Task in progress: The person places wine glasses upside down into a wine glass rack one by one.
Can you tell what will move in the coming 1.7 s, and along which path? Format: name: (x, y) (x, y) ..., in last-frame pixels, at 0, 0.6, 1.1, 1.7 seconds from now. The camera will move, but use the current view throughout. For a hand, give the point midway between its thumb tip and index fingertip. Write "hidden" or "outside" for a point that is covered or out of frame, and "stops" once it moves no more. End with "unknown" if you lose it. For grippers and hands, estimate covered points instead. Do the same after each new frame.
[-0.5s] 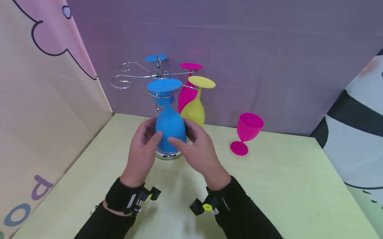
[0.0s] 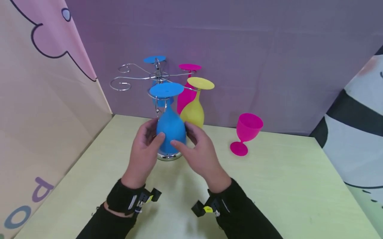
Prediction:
right hand: (179, 130) (201, 143) (218, 154) (218, 157)

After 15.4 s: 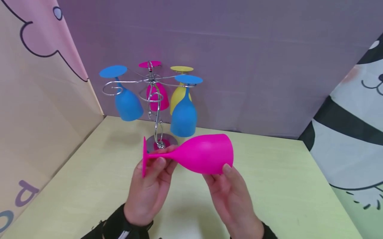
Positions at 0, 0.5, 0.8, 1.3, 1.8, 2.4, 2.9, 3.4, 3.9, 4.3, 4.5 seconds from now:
pink plastic wine glass: (195, 155) (191, 155) (185, 154) (176, 165) (179, 171) (177, 174) (177, 181) (178, 185) (179, 183) (183, 180) (186, 177)
left hand: (166, 149) (162, 146) (157, 144) (149, 143) (153, 144) (168, 153) (171, 162) (175, 164) (177, 162) (179, 160) (179, 159)
right hand: (218, 153) (213, 155) (209, 157) (218, 156) (221, 156) (210, 165) (190, 179) (182, 183) (181, 184) (185, 181) (188, 179)

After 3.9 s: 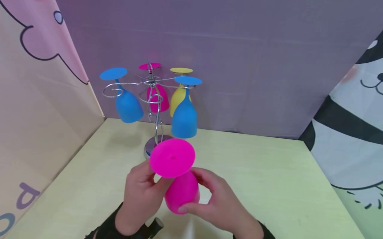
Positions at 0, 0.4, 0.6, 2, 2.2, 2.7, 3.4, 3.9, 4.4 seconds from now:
pink plastic wine glass: (180, 184) (183, 181) (186, 178) (201, 164) (201, 163) (197, 157) (183, 139) (169, 127) (161, 124)
left hand: (177, 163) (179, 161) (179, 160) (196, 168) (196, 168) (190, 162) (174, 145) (160, 134) (154, 131)
right hand: (181, 185) (185, 182) (188, 179) (205, 168) (205, 168) (204, 164) (187, 146) (173, 133) (166, 128)

